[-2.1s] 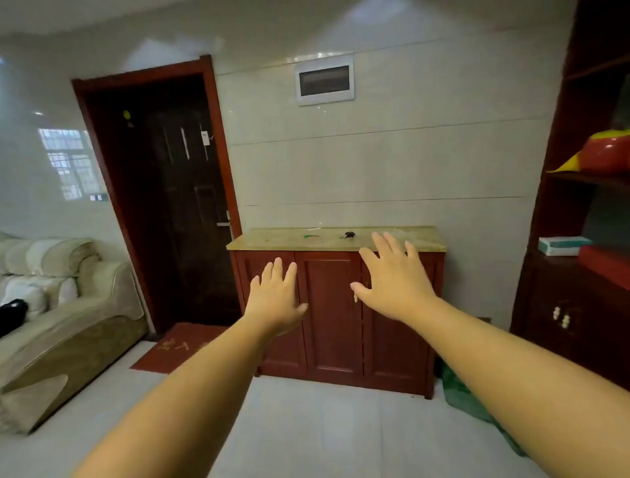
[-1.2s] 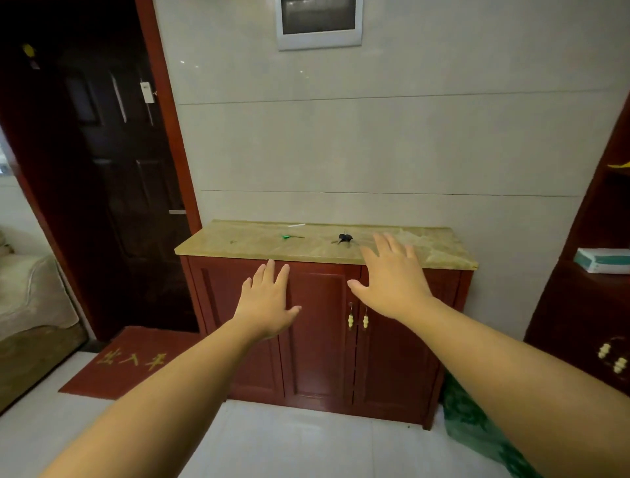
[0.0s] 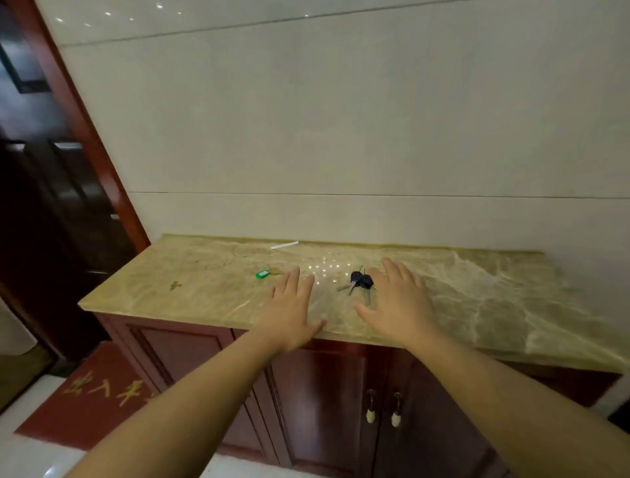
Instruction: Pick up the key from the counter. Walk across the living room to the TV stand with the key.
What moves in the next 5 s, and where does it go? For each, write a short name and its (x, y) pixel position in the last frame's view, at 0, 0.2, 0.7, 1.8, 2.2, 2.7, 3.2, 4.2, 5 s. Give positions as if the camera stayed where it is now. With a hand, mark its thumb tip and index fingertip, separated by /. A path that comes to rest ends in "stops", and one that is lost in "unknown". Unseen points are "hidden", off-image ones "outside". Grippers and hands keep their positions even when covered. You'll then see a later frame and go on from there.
brass key with green tag: (267, 274) (267, 274) (267, 274) (276, 272) (271, 258) (272, 273) (262, 297) outside hidden
bunch of black-headed keys: (360, 282) (360, 282) (360, 282) (336, 274) (338, 278) (335, 280) (333, 294) outside hidden
left hand: (326, 314)/(309, 270) (318, 300)/(301, 266) (299, 282)/(291, 261) (267, 267)/(265, 271) (266, 251)/(266, 252) (262, 256)/(289, 260) (252, 278)/(281, 282) outside unknown
right hand: (355, 300)/(368, 268) (354, 291)/(375, 272) (361, 270)/(371, 267) (335, 260)/(332, 258) (361, 255)/(332, 261) (355, 257)/(324, 262) (351, 268)/(318, 273) (118, 435)/outside unknown

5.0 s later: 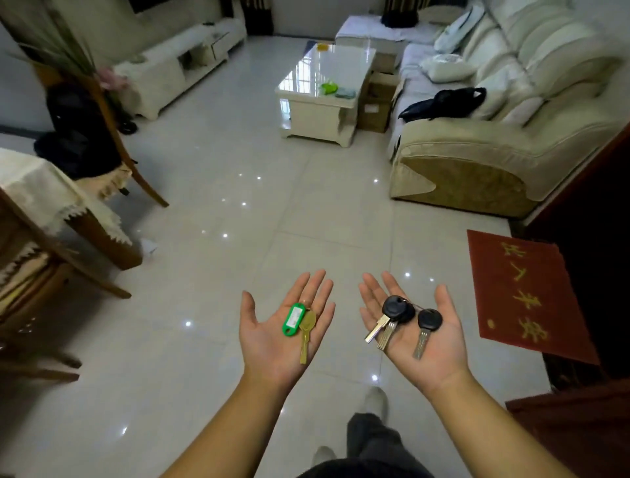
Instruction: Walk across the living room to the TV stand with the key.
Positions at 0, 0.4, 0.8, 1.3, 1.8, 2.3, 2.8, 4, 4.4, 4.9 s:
brass key with green tag: (300, 324) (250, 234) (232, 173) (179, 126) (166, 94) (186, 55) (182, 41) (168, 6) outside outside
bunch of black-headed keys: (405, 318) (333, 223) (299, 156) (239, 106) (215, 80) (227, 44) (217, 32) (193, 0) outside outside
left hand: (260, 288)/(318, 285) (209, 210)/(258, 203) (194, 154)/(234, 149) (145, 113)/(181, 106) (138, 79)/(169, 79) (163, 40)/(189, 42) (163, 26)/(185, 32) outside outside outside
right hand: (434, 280)/(380, 278) (349, 191)/(310, 200) (309, 130)/(279, 139) (244, 84)/(222, 95) (221, 61)/(202, 70) (233, 27)/(216, 34) (221, 17)/(206, 24) outside outside outside

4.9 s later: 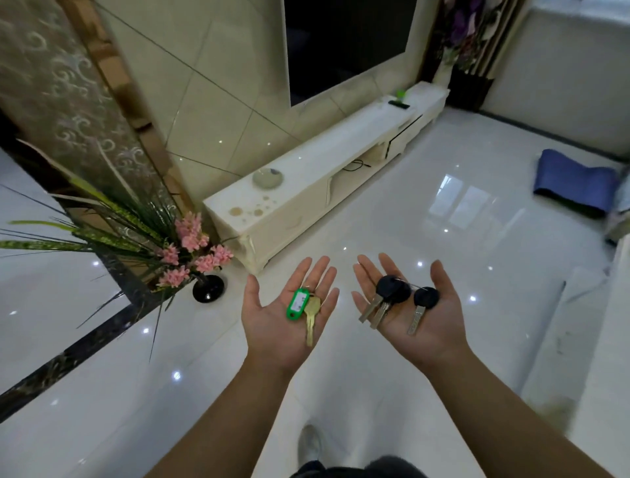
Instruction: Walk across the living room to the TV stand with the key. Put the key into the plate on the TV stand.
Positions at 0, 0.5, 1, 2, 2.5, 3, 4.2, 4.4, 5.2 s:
brass key with green tag: (304, 309) (304, 206) (315, 143) (255, 113) (257, 138) (266, 177) (262, 169) (263, 171) (262, 182)
bunch of black-headed keys: (399, 298) (366, 207) (361, 146) (295, 112) (293, 123) (287, 171) (267, 177) stops
left hand: (263, 272)/(318, 268) (273, 181)/(312, 184) (290, 123)/(317, 131) (234, 105)/(254, 107) (251, 131)/(254, 135) (262, 172)/(264, 175) (257, 162)/(262, 169) (257, 162)/(261, 170) (245, 177)/(253, 185)
right hand: (427, 261)/(375, 258) (384, 174)/(349, 178) (372, 117)/(346, 122) (295, 87)/(279, 99) (289, 103)/(278, 113) (282, 154)/(276, 164) (263, 173)/(263, 171) (263, 175)/(263, 176) (264, 183)/(260, 183)

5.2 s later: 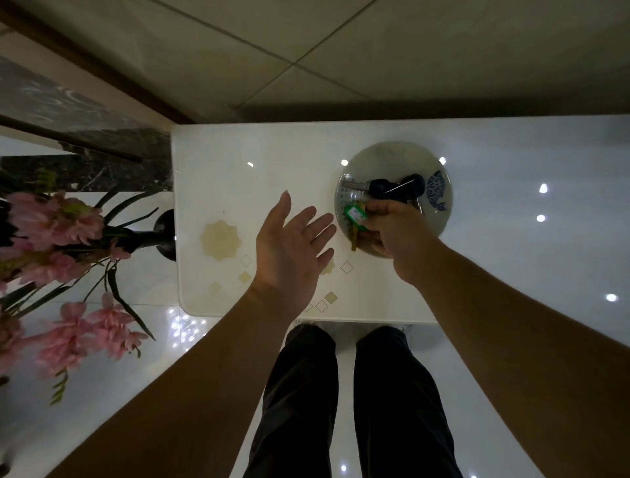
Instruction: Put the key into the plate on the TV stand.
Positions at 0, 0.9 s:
right hand: (360, 222)/(355, 204) (396, 226)/(388, 221)

